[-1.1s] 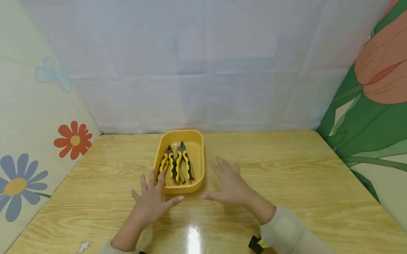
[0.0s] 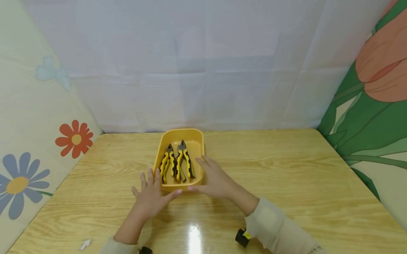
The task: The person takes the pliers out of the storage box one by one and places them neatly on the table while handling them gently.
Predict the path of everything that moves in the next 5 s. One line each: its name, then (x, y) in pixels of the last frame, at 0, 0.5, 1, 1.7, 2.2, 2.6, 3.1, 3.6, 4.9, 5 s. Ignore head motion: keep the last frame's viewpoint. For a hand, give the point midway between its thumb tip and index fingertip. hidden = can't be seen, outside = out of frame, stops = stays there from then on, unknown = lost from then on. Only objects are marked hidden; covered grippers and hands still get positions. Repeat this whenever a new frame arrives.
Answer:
right hand: (193, 173) (189, 170) (187, 167) (184, 165) (183, 163) (183, 163) (181, 163) (182, 162) (188, 174) (189, 173)

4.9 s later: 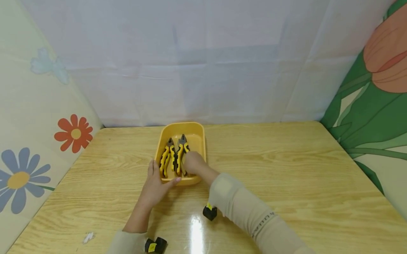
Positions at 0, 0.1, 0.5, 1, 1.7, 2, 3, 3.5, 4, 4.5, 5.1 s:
right hand: (189, 169) (190, 168) (190, 167) (191, 161) (187, 159) (186, 159) (187, 155) (188, 155) (189, 156) (193, 159) (198, 159)

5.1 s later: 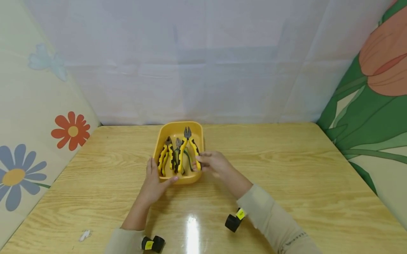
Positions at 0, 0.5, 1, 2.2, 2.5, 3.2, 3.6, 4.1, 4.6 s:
yellow and black pliers: (188, 146) (193, 145) (199, 144) (210, 145) (212, 146) (216, 147) (219, 149) (218, 151) (218, 153)
right hand: (196, 158) (201, 158) (207, 157) (218, 158) (219, 158) (224, 160) (226, 162) (226, 164) (226, 165)

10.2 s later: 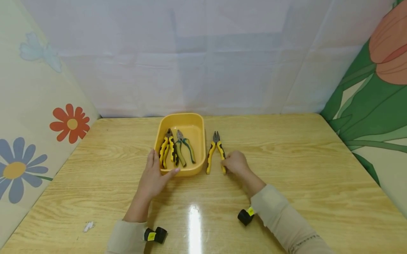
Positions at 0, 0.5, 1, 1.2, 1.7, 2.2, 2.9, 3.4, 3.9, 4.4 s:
right hand: (225, 166) (227, 167) (225, 167) (225, 165) (225, 165) (225, 165) (223, 157) (214, 153) (206, 151) (200, 154)

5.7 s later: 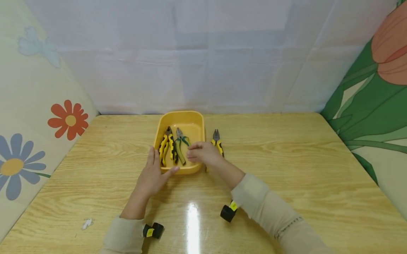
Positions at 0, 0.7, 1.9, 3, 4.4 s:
right hand: (188, 151) (182, 151) (177, 150) (173, 152) (169, 155)

